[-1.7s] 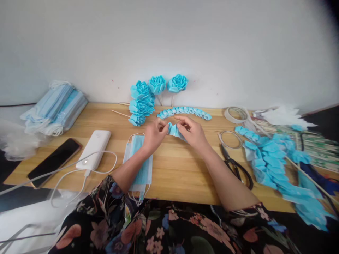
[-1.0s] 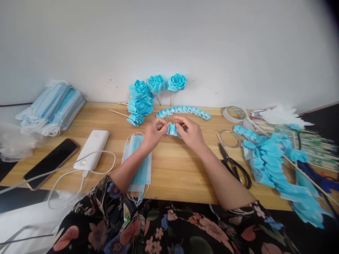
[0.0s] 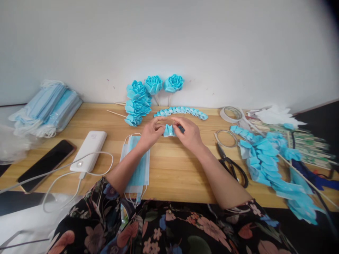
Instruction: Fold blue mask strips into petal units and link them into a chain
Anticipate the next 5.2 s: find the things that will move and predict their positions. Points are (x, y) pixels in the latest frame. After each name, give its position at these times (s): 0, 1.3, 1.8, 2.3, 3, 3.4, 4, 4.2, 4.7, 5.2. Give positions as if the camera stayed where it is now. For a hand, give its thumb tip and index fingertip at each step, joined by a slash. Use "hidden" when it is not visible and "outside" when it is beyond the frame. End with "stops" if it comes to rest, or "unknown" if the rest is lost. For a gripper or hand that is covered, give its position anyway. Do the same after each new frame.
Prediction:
short blue petal chain: (170, 131) (172, 134) (174, 130) (174, 129) (177, 134) (179, 135) (180, 136) (182, 137) (197, 141) (197, 141)
black scissors: (230, 164) (230, 164) (230, 164) (230, 164) (230, 164) (230, 164) (230, 164) (230, 164) (229, 167) (223, 170)
left hand: (166, 127)/(168, 120) (166, 131)/(170, 118) (171, 127)/(171, 119) (169, 130)/(167, 133) (168, 132)/(165, 135) (168, 133)/(165, 136) (168, 130)/(168, 133) (166, 130)/(166, 133) (170, 128)/(173, 125) (208, 130)/(211, 130)
right hand: (175, 126)/(169, 119) (175, 125)/(169, 118) (176, 126)/(172, 116) (175, 126)/(171, 115) (175, 129)/(170, 117) (175, 128)/(171, 115) (175, 127)/(172, 115) (177, 124)/(173, 114) (235, 165)/(228, 160) (234, 178)/(227, 166)

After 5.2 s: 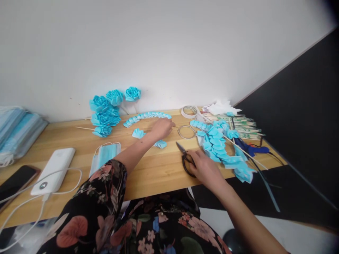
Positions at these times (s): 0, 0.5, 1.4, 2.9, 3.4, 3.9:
black scissors: (186, 158) (188, 163) (181, 127) (175, 150) (168, 165) (168, 158)
thin white tape roll: (186, 132) (186, 130) (167, 129) (143, 126) (151, 131) (161, 136)
left hand: (170, 127)/(173, 127) (180, 131)/(179, 134) (157, 133)/(159, 134) (137, 136)/(139, 143) (140, 142)/(142, 149) (149, 148)/(147, 154)
right hand: (193, 163)/(188, 154) (195, 168)/(190, 158) (171, 129)/(175, 122) (169, 155)/(165, 145) (165, 168)/(153, 165) (159, 161)/(150, 159)

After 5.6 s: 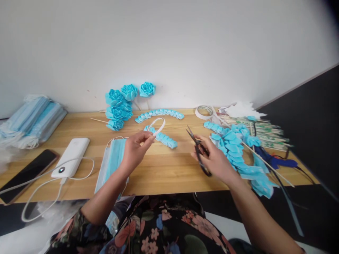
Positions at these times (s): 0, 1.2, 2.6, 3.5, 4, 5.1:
thin white tape roll: (156, 128) (185, 134) stops
small white tape piece: hidden (161, 146) (146, 112) (145, 124) stops
left hand: (154, 137)/(154, 143) (160, 147)/(160, 152) (143, 126)/(143, 134) (144, 125)/(147, 130) stops

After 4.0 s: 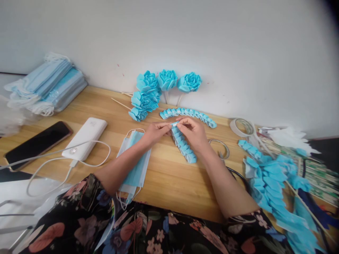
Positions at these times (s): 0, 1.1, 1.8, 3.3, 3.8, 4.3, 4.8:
short blue petal chain: (183, 144) (182, 145) (181, 144) (179, 148) (177, 147) (177, 147) (178, 144)
right hand: (177, 125)/(178, 127) (181, 121)/(177, 126) (181, 122)/(178, 117) (175, 129)/(171, 120) (180, 127)/(175, 118) (181, 126)/(176, 117) (178, 124)/(176, 126)

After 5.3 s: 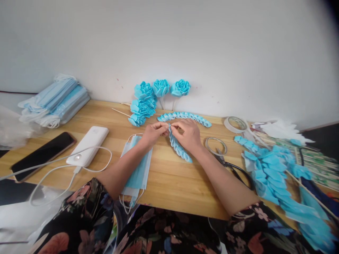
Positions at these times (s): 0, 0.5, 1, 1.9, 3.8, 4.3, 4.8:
left hand: (171, 126)/(170, 129) (171, 126)/(170, 130) (171, 126)/(170, 130) (170, 126)/(169, 130) (133, 226)/(130, 245) unknown
right hand: (172, 127)/(171, 129) (173, 127)/(172, 130) (172, 127)/(171, 130) (172, 127)/(170, 130) (183, 119)/(178, 121) (192, 115)/(187, 117) (182, 130)/(177, 128)

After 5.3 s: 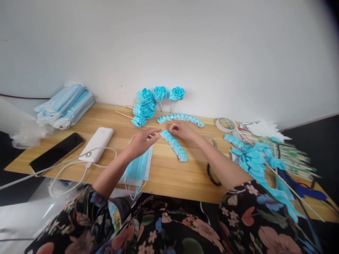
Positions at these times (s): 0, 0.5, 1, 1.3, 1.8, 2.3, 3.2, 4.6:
long curved blue petal chain: (181, 117) (179, 117) (191, 122) (196, 122) stops
left hand: (159, 138)/(162, 133) (174, 137)/(176, 135) (166, 134)/(167, 134) (180, 147)/(182, 146) (182, 168)/(182, 168) (159, 136)/(163, 135) (175, 141)/(179, 143) (174, 118)/(175, 122)
right hand: (171, 130)/(170, 132) (191, 123)/(190, 116) (208, 128)/(205, 120) (209, 152)/(203, 140) (215, 167)/(211, 153) (200, 177)/(193, 167) (198, 183)/(190, 174) (200, 182)/(193, 176)

